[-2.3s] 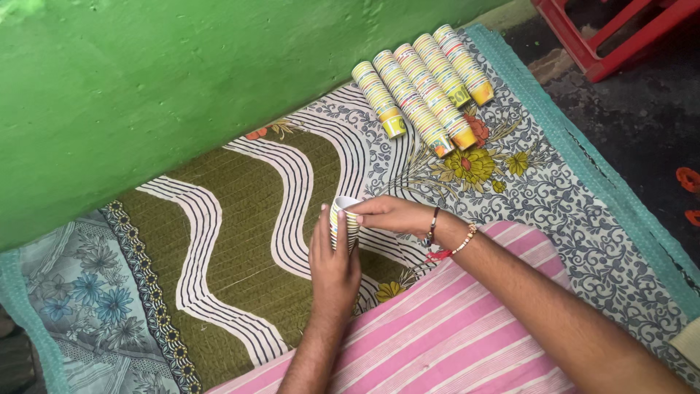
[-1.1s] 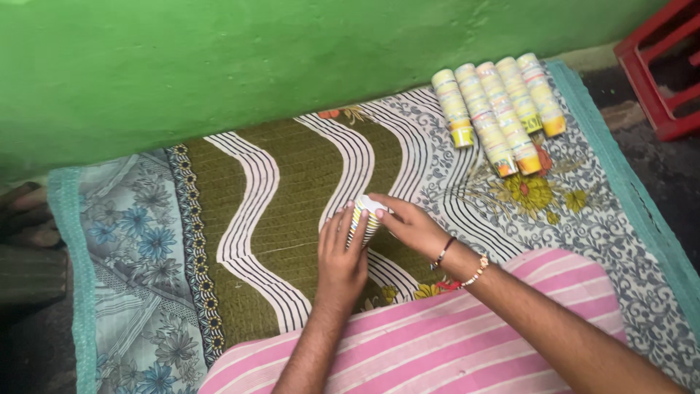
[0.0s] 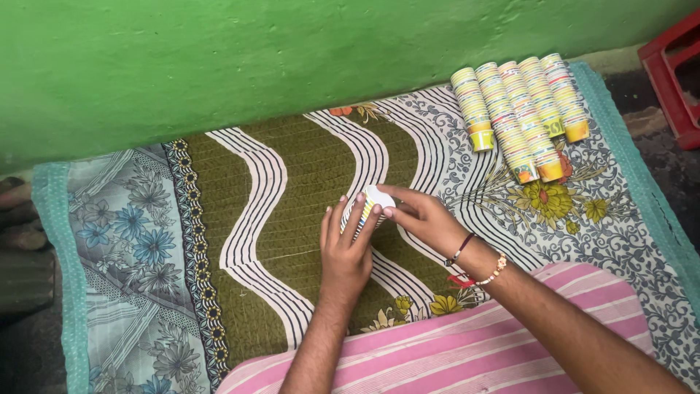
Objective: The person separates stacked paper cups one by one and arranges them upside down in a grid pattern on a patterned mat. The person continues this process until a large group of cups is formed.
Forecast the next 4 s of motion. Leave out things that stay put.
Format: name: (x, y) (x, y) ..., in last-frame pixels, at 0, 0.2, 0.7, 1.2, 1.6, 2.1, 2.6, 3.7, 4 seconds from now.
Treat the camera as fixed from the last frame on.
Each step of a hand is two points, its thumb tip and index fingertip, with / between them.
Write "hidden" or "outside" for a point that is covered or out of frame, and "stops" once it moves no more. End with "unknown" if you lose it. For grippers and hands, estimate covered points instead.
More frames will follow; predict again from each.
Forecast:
short stack of paper cups: (364, 216) (360, 215) (355, 210) (344, 208) (340, 206) (339, 205) (340, 206) (343, 199) (319, 191)
yellow paper cup, white inside: (378, 198) (376, 199) (372, 189) (412, 157) (433, 137) (443, 113) stops
left hand: (359, 237)/(378, 206) (359, 236)/(376, 205) (350, 227)/(366, 200) (346, 229)/(344, 198) (344, 226)/(341, 195) (347, 224)/(337, 195) (347, 225)/(337, 196) (350, 220)/(335, 176) (324, 208)/(317, 168)
right hand: (388, 214)/(378, 189) (386, 213)/(377, 190) (386, 201)/(379, 176) (416, 168)/(420, 145) (432, 149)/(443, 128) (440, 125)/(453, 103) (443, 118)/(454, 97) (448, 138)/(441, 134) (432, 156)/(425, 149)

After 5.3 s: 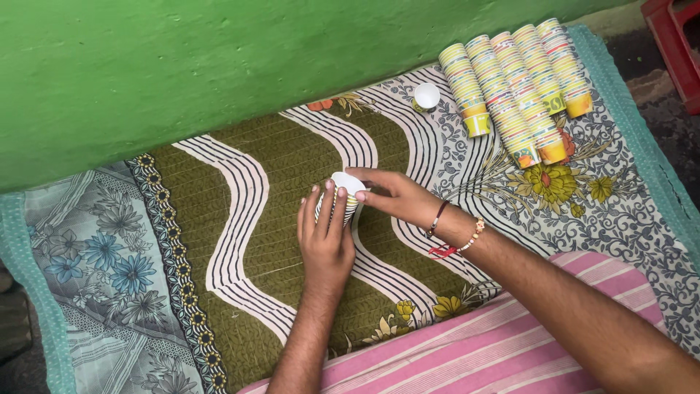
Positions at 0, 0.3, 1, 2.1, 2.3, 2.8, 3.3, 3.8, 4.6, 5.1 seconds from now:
short stack of paper cups: (340, 202) (340, 203) (334, 197) (334, 196) (334, 196) (335, 196) (336, 197) (342, 198) (353, 206) (358, 205)
yellow paper cup, white inside: (348, 186) (354, 180) (430, 127) (442, 121) (443, 122) (443, 123) (440, 121) stops
left hand: (343, 219)/(343, 189) (343, 219)/(344, 189) (336, 217)/(337, 183) (339, 215)/(335, 183) (338, 215)/(334, 183) (339, 215)/(336, 183) (339, 216)/(338, 185) (344, 219)/(333, 184) (351, 222)/(351, 193) (350, 223)/(357, 192)
right hand: (358, 199)/(347, 173) (365, 189)/(355, 164) (429, 138)/(442, 116) (438, 131)/(454, 107) (440, 132)/(453, 111) (464, 135)/(462, 125) (458, 133)/(454, 126) (406, 154)/(396, 154) (366, 202)/(360, 183) (373, 196)/(365, 179)

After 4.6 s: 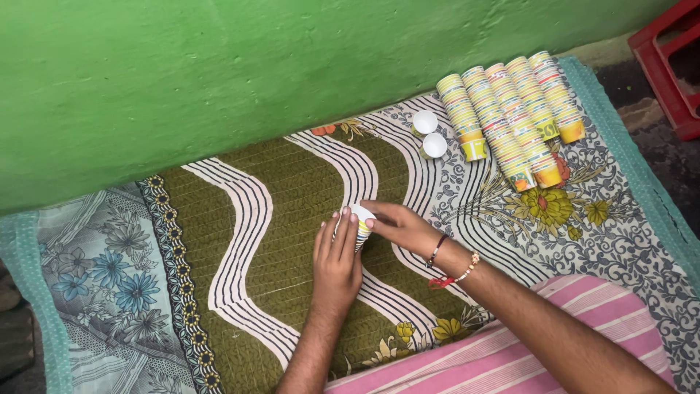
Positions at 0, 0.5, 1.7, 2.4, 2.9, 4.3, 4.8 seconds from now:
yellow paper cup, white inside: (362, 218) (366, 216) (444, 169) stops
right hand: (368, 225)/(361, 206) (375, 219)/(367, 202) (442, 179)/(458, 158) (442, 181)/(458, 159) (456, 175)/(461, 163) (371, 226)/(367, 205) (374, 230)/(369, 211)

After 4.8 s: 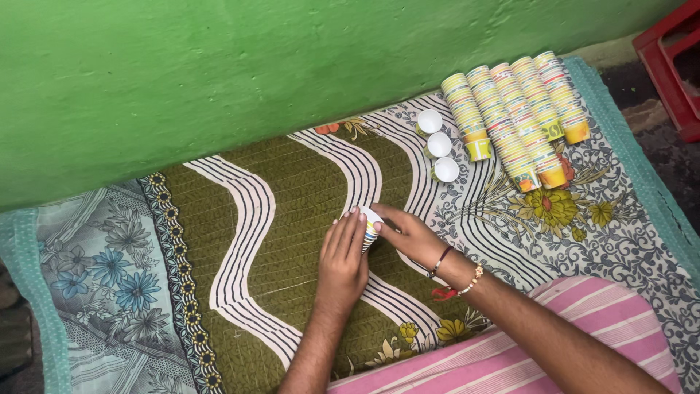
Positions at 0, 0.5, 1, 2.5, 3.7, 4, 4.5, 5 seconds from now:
short stack of paper cups: (365, 231) (365, 230) (347, 224) (347, 224) (363, 231) (364, 231) (354, 229) (354, 229)
yellow paper cup, white inside: (371, 219) (373, 215) (407, 165) (408, 123) stops
yellow paper cup, white inside: hidden hidden hidden hidden (368, 221) (369, 221) (407, 180) (413, 153)
left hand: (355, 242)/(363, 213) (356, 245)/(360, 214) (349, 233)/(343, 208) (348, 237)/(339, 211) (354, 247)/(355, 216) (355, 244)/(361, 216) (353, 239)/(347, 213) (354, 239)/(349, 214)
right hand: (376, 226)/(371, 208) (381, 219)/(374, 199) (408, 175)/(418, 151) (414, 137)/(419, 109) (371, 231)/(364, 207) (373, 231)/(367, 204) (406, 190)/(415, 161) (415, 167)/(420, 136)

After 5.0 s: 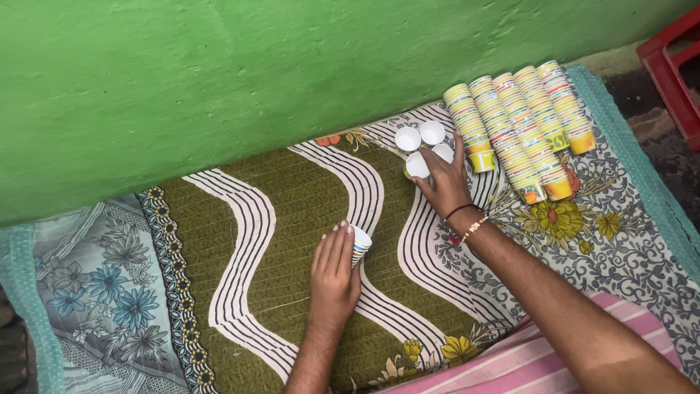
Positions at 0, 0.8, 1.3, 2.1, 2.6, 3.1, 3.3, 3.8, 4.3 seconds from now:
right hand: (417, 180)/(422, 149) (419, 178)/(424, 142) (391, 218)/(391, 195) (420, 192)/(408, 180) (422, 188)/(408, 176) (403, 196)/(395, 181) (378, 220)/(370, 214) (371, 248)/(366, 223) (376, 247)/(369, 223)

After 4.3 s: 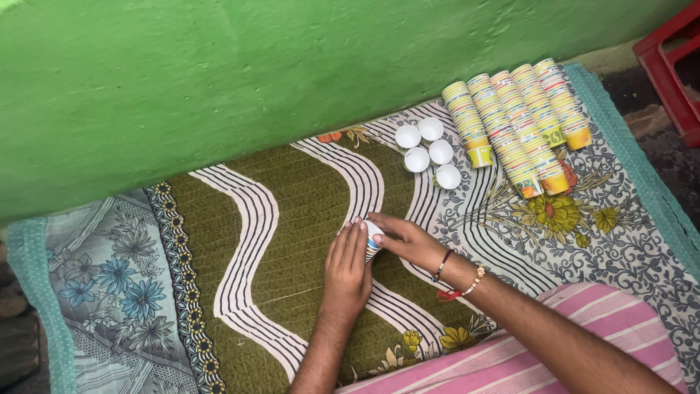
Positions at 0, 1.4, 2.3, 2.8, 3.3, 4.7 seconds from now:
short stack of paper cups: (371, 242) (371, 248) (363, 255) (364, 258) (369, 257) (368, 252)
left hand: (361, 257)/(362, 224) (376, 257)/(359, 224) (373, 256)/(345, 221) (377, 260)/(355, 225) (378, 260)/(359, 222) (374, 261)/(350, 226)
right hand: (377, 240)/(370, 217) (378, 236)/(371, 223) (371, 242)/(354, 241) (374, 245)/(370, 233) (373, 244)/(364, 235) (367, 247)/(363, 248)

